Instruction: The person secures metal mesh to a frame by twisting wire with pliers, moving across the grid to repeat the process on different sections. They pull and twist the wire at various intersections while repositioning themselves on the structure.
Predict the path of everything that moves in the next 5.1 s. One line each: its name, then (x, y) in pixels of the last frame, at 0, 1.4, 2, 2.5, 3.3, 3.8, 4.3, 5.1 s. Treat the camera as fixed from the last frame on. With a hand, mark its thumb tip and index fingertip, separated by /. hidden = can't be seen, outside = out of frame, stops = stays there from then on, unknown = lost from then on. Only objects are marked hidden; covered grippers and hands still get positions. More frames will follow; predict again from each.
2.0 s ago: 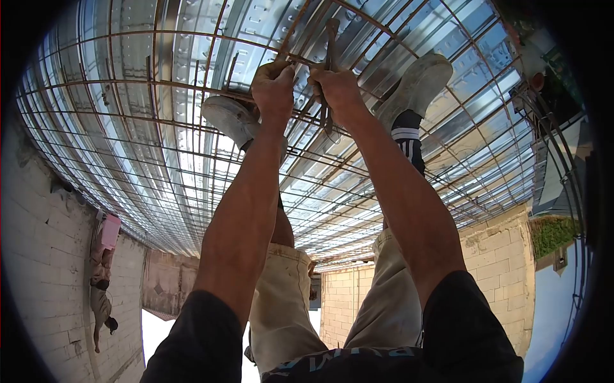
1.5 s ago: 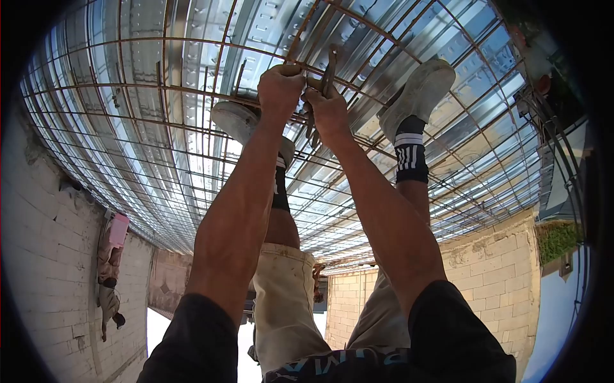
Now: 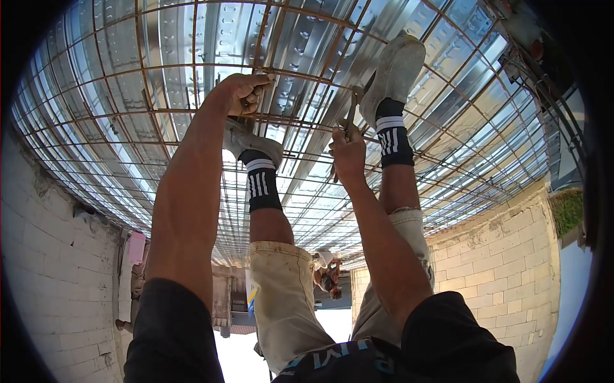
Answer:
metal pincer pliers: (347, 126) (275, 116) (275, 118) (296, 108) (306, 111) (289, 113) (321, 102) (309, 116)
left hand: (274, 77)/(268, 88) (262, 94)/(266, 88) (275, 92)/(272, 100) (303, 99)/(299, 100) (300, 87)/(306, 93) (287, 81)/(294, 99) (319, 74)/(323, 84) (305, 86)/(310, 94)
right hand: (335, 128)/(337, 125) (268, 144)/(274, 126) (280, 127)/(266, 143) (310, 140)/(307, 137) (306, 142)/(314, 135) (288, 135)/(287, 148) (315, 128)/(334, 121) (304, 140)/(314, 140)

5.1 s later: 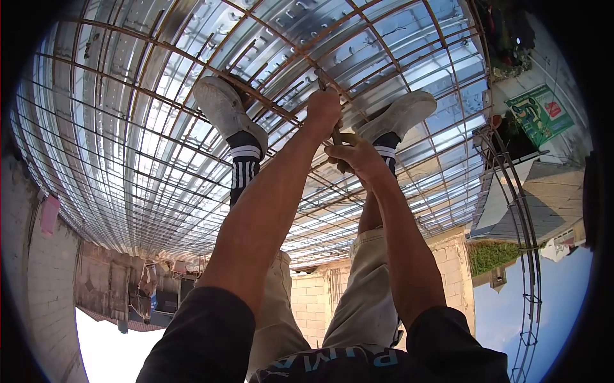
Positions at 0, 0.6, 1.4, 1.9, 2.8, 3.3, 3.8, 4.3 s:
metal pincer pliers: (334, 123) (329, 118) (332, 113) (322, 122) (320, 123) (312, 87) (316, 120) (315, 117)
left hand: (340, 95)/(339, 103) (338, 82)/(340, 94) (341, 83)/(337, 101) (331, 80)/(329, 93) (334, 81)/(336, 96) (319, 99)/(311, 102) (332, 90)/(332, 104) (333, 100)/(310, 104)
right hand: (328, 143)/(329, 146) (318, 131)/(309, 143) (324, 138)/(322, 146) (320, 137)/(312, 146) (320, 134)/(306, 140) (282, 138)/(285, 135) (314, 133)/(303, 146) (293, 139)/(292, 146)

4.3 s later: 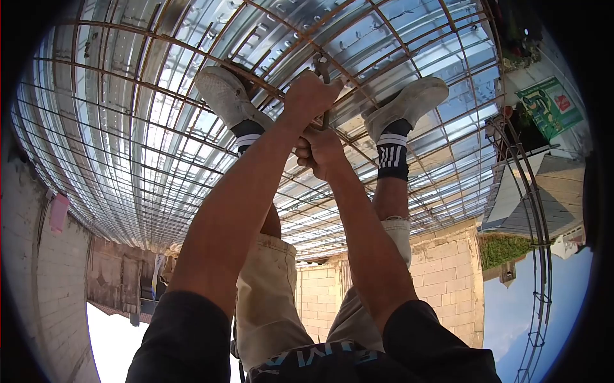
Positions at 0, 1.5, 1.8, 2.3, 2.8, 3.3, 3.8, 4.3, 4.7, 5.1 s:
metal pincer pliers: (321, 103) (322, 111) (298, 137) (193, 138) (208, 194) (279, 267) (246, 262) (247, 267) (310, 267) (311, 214)
short thin tie wire: hidden hidden hidden hidden (188, 214) (242, 288) (192, 270) (203, 272) (296, 272) (299, 209)
left hand: (339, 85)/(317, 90) (322, 80)/(306, 85) (286, 110)/(287, 118) (161, 122)/(184, 109) (163, 203)/(182, 191) (229, 295)/(233, 270) (182, 271)/(189, 254) (201, 270)/(205, 259) (307, 268)/(308, 258) (316, 197)/(308, 187)
right hand: (299, 126)/(298, 134) (322, 128)/(302, 132) (290, 127)/(281, 133) (182, 160)/(201, 144) (202, 219)/(206, 218) (272, 294)/(275, 277) (227, 283)/(228, 270) (233, 282)/(233, 279) (298, 276)/(291, 269) (303, 213)/(299, 208)

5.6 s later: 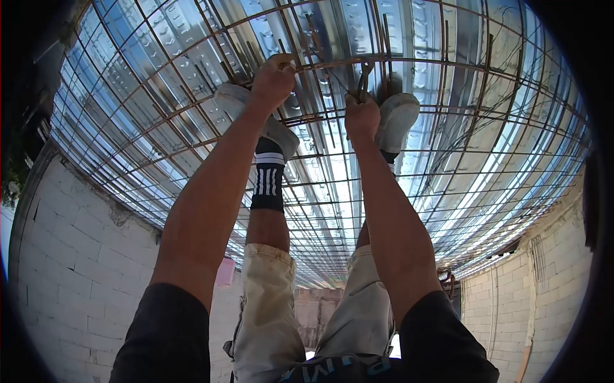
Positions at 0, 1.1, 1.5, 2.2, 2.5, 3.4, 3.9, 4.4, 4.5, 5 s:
metal pincer pliers: (363, 91) (348, 69) (349, 70) (351, 69) (343, 77) (341, 82) (344, 74) (336, 85) (335, 86) (349, 95)
short thin tie wire: (321, 65) (318, 66) (315, 68) (318, 67) (324, 69) (323, 72) (325, 73) (323, 72) (323, 73) (336, 80)
left hand: (293, 64)/(290, 57) (302, 50)/(308, 54) (297, 66)/(294, 63) (301, 63)/(292, 66) (316, 70)/(317, 74) (318, 68)/(319, 77) (321, 70)/(319, 76) (324, 70)/(323, 76) (319, 68)/(321, 74) (326, 68)/(328, 77)
right hand: (349, 97)/(353, 93) (342, 79)/(345, 75) (334, 75)/(334, 76) (331, 73)/(333, 74) (323, 75)/(322, 77) (325, 77)/(321, 77) (328, 73)/(329, 77) (325, 77)/(321, 78) (325, 79)/(322, 80) (342, 90)/(337, 94)

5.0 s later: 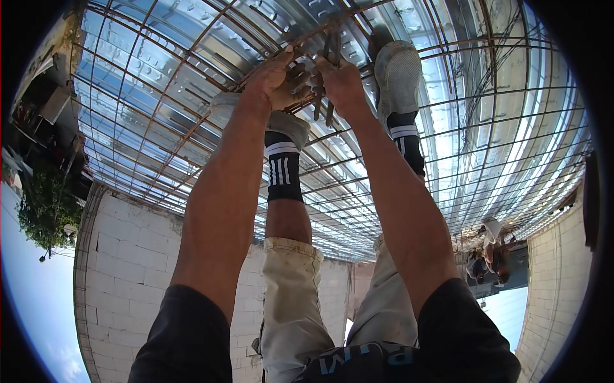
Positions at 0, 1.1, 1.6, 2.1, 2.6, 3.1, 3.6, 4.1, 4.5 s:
metal pincer pliers: (329, 65) (313, 88) (314, 87) (315, 104) (300, 95) (306, 95) (326, 85) (324, 92) (332, 84)
short thin tie wire: (309, 56) (296, 52) hidden hidden hidden hidden hidden hidden hidden
left hand: (291, 48)/(302, 55) (294, 61)/(297, 59) (295, 64)/(298, 64) (322, 66)/(329, 80) (305, 61)/(313, 79) (318, 69)/(314, 84) (343, 79)/(336, 78) (314, 52)/(325, 67) (326, 53)/(332, 62)
right hand: (317, 63)/(318, 69) (316, 125)/(322, 97) (315, 106)/(329, 94) (306, 124)/(310, 129) (302, 111)/(292, 125) (298, 123)/(303, 133) (332, 118)/(353, 108) (325, 104)/(330, 121) (343, 109)/(351, 99)

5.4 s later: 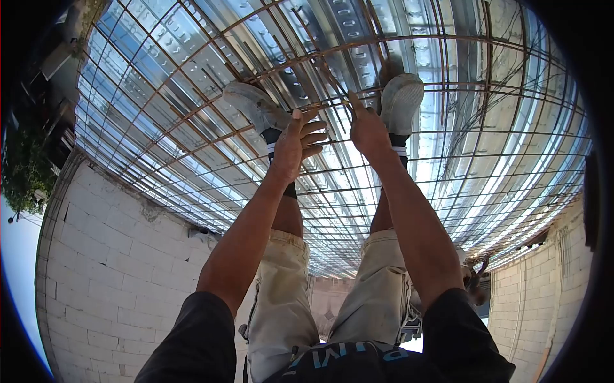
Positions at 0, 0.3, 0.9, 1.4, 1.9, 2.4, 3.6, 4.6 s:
metal pincer pliers: (340, 92) (346, 95) (461, 191) (481, 193) (490, 141) (470, 54) (438, 168) (489, 192)
long thin tie wire: hidden hidden hidden hidden hidden (489, 88) (327, 219) (500, 167)
left hand: (296, 111)/(317, 117) (271, 148)/(286, 152) (295, 303)/(302, 302) (328, 304)/(332, 303) (325, 281)/(326, 277) (349, 245)/(346, 243) (215, 246)/(226, 240) (172, 243)/(177, 239)
right hand: (355, 122)/(350, 94) (361, 120)/(355, 99) (445, 191)/(452, 181) (464, 196)/(468, 206) (478, 156)/(484, 160) (454, 60)/(453, 60) (432, 177)/(437, 177) (493, 193)/(493, 190)

